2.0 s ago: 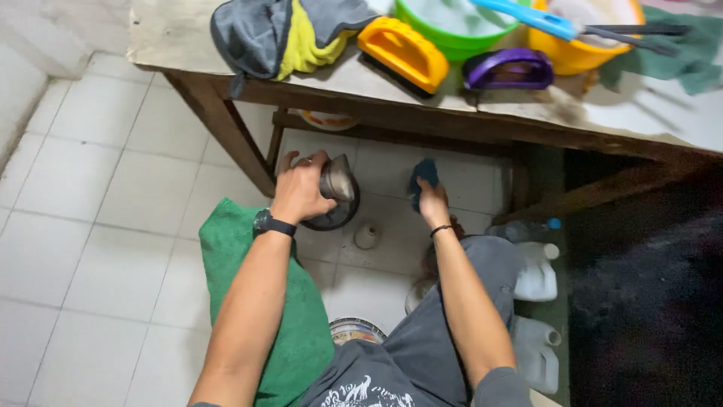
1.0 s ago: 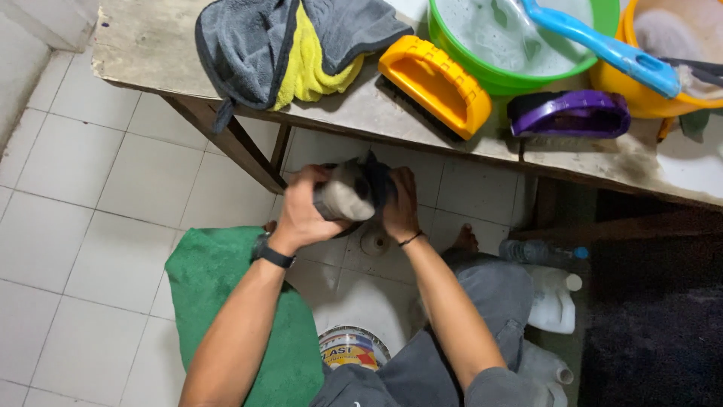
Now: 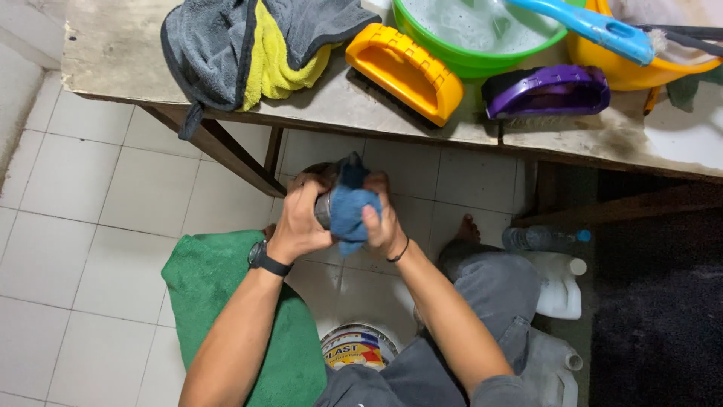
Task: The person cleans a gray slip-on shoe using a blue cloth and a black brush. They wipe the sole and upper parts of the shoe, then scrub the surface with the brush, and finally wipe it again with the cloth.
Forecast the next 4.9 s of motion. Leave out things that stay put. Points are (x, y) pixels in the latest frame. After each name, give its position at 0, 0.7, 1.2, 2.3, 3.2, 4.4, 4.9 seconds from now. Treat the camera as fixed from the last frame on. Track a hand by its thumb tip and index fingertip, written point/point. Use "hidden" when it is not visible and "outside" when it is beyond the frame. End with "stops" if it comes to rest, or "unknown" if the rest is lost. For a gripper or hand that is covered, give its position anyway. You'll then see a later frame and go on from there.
gray slip-on shoe: (333, 201) (340, 209) (346, 213) (341, 221) (369, 226) (353, 228) (360, 228)
blue cloth: (352, 213) (371, 189) (380, 213) (364, 207) (429, 174) (362, 207) (398, 179)
left hand: (346, 226)/(329, 195) (342, 230)/(319, 203) (348, 233)/(327, 210) (342, 241)/(327, 212) (371, 266)/(342, 188) (365, 223)/(355, 202) (365, 241)/(357, 202)
right hand: (367, 208)/(362, 189) (379, 182)/(373, 170) (373, 206)/(373, 207) (359, 214)/(352, 202) (411, 159)/(415, 160) (356, 216)/(361, 182) (405, 199)/(402, 176)

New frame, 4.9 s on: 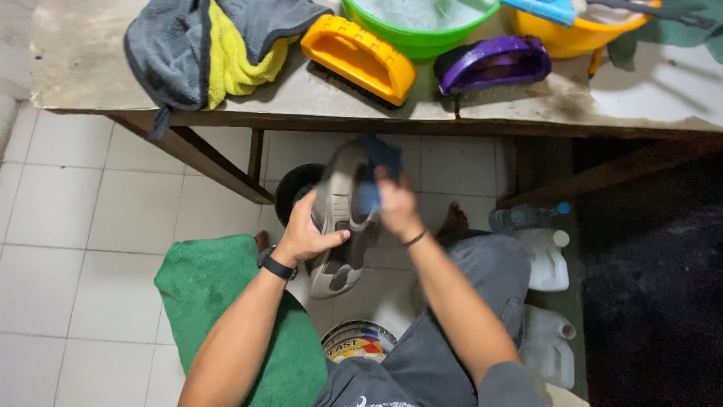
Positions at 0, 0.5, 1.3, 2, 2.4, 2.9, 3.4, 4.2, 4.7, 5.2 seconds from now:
gray slip-on shoe: (342, 220) (282, 216) (295, 251) (335, 256) (330, 248) (354, 259) (342, 253) (347, 248) (333, 229) (313, 231)
blue cloth: (377, 172) (352, 266) (372, 237) (370, 224) (403, 211) (385, 215) (420, 200) (380, 219) (357, 238) (373, 238)
left hand: (348, 232)/(337, 196) (284, 233)/(262, 198) (296, 259)/(278, 221) (343, 260)/(327, 224) (333, 254)/(315, 227) (360, 267)/(347, 235) (340, 256)/(329, 226) (349, 254)/(334, 223) (350, 248)/(330, 226) (316, 237)/(289, 207)
right hand: (387, 191)/(380, 168) (358, 276)/(352, 278) (364, 247)/(373, 233) (371, 230)/(365, 221) (400, 204)/(406, 200) (381, 215)/(380, 206) (420, 196)/(419, 187) (381, 224)/(372, 216) (351, 237)/(348, 227) (380, 242)/(376, 193)

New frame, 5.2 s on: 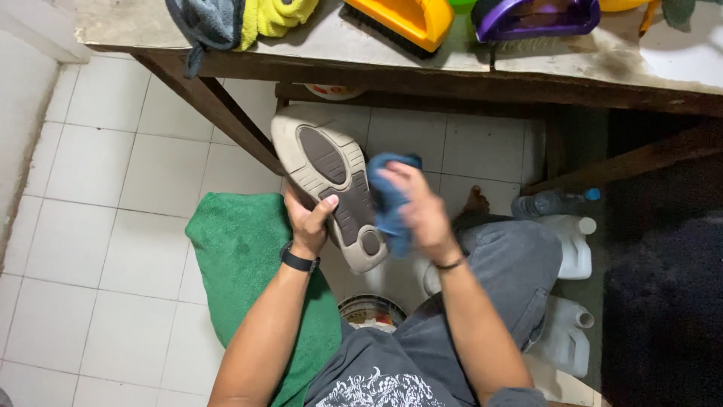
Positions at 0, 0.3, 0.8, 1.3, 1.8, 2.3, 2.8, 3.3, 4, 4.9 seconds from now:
gray slip-on shoe: (332, 190) (369, 185) (366, 175) (312, 153) (358, 177) (275, 233) (280, 231) (266, 238) (271, 249) (315, 238)
blue cloth: (392, 198) (400, 186) (409, 190) (367, 203) (385, 231) (329, 195) (398, 204) (358, 146) (325, 54) (325, 54)
left hand: (335, 196)/(310, 165) (328, 195)/(334, 152) (364, 217)/(359, 174) (336, 185)/(298, 164) (348, 208)/(343, 178) (252, 293)/(269, 227) (252, 298)/(263, 231) (249, 300)/(250, 237) (250, 294)/(266, 262) (297, 237)/(276, 253)
right hand: (400, 199)/(398, 154) (391, 179)/(400, 156) (411, 159)/(417, 184) (348, 229)/(355, 221) (412, 211)/(392, 212) (357, 234)/(355, 127) (454, 181)/(397, 161) (362, 154)/(363, 136) (459, 104)/(465, 95) outside

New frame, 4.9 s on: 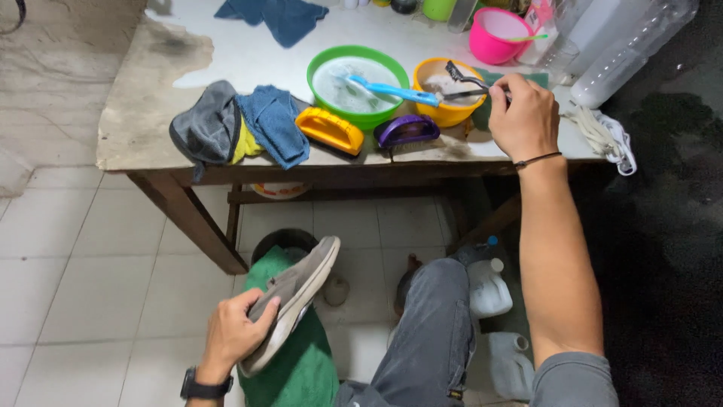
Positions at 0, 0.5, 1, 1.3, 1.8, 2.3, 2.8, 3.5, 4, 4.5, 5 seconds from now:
gray slip-on shoe: (291, 300) (288, 305) (294, 317) stops
small black brush: (472, 80) (517, 122) (329, 300) (334, 293) (344, 263) (347, 262) (342, 273) (338, 294) (329, 314) (318, 353) (300, 387)
left hand: (276, 301)/(258, 319) (270, 310)/(249, 337) (280, 322)/(259, 348) (283, 327)/(259, 353) (279, 330)/(255, 356) (276, 331)/(254, 356) (280, 329)/(256, 356) (277, 331)/(252, 356) (286, 334)/(265, 360) (291, 329)/(273, 355) (285, 335)/(267, 360)
right hand: (497, 89)/(495, 91) (529, 142)/(521, 139) (317, 298)/(334, 303) (325, 291)/(337, 297) (339, 256)/(352, 264) (339, 255)/(347, 262) (323, 274)/(338, 279) (337, 284)/(349, 294) (329, 303)/(338, 311) (313, 337)/(328, 343) (295, 373)/(314, 378)

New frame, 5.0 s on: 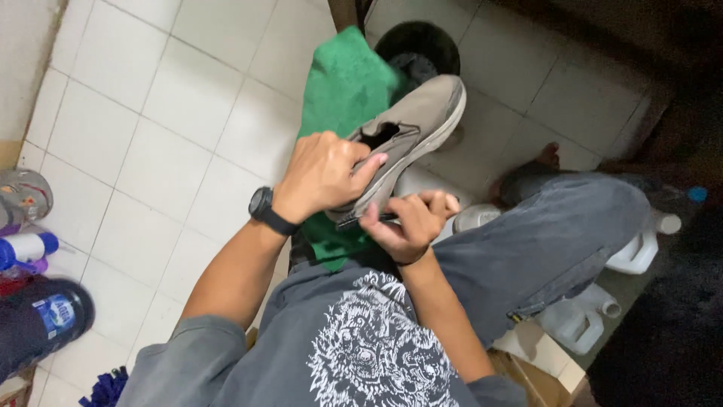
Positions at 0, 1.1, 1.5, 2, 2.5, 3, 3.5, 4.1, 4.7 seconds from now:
small black brush: (371, 218) (422, 176) (388, 216) (397, 210) (426, 182) (407, 198) (361, 224) (389, 217) (417, 188)
left hand: (381, 158)/(350, 173) (373, 157)/(339, 175) (370, 153)/(336, 172) (377, 156)/(342, 173) (382, 162)/(351, 178) (383, 166)/(357, 183) (382, 169)/(355, 183) (381, 169)/(353, 181) (366, 163)/(336, 180)
right hand: (371, 201)/(387, 217) (427, 159)/(433, 178) (378, 197)/(391, 215) (392, 188)/(400, 207) (430, 165)/(437, 183) (417, 181)/(417, 194) (370, 210)/(381, 228) (392, 205)/(400, 215) (422, 173)/(428, 191)

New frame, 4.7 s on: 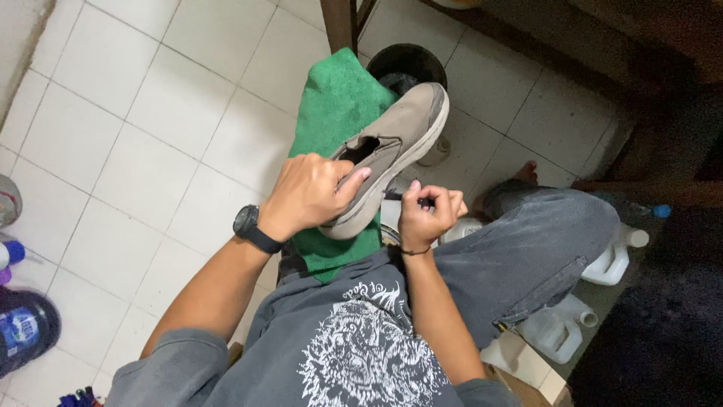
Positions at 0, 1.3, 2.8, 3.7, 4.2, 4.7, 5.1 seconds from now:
small black brush: (409, 199) (416, 170) (471, 109) (472, 122) (484, 110) (482, 113) (471, 128)
left hand: (363, 173)/(332, 189) (350, 163)/(319, 185) (358, 172)/(333, 187) (354, 167)/(325, 185) (357, 166)/(327, 182) stops
right hand: (415, 184)/(419, 202) (421, 153)/(421, 170) (465, 96)/(464, 102) (475, 106)/(477, 121) (482, 100)/(477, 112) (484, 105)/(480, 113) (476, 109)/(473, 130)

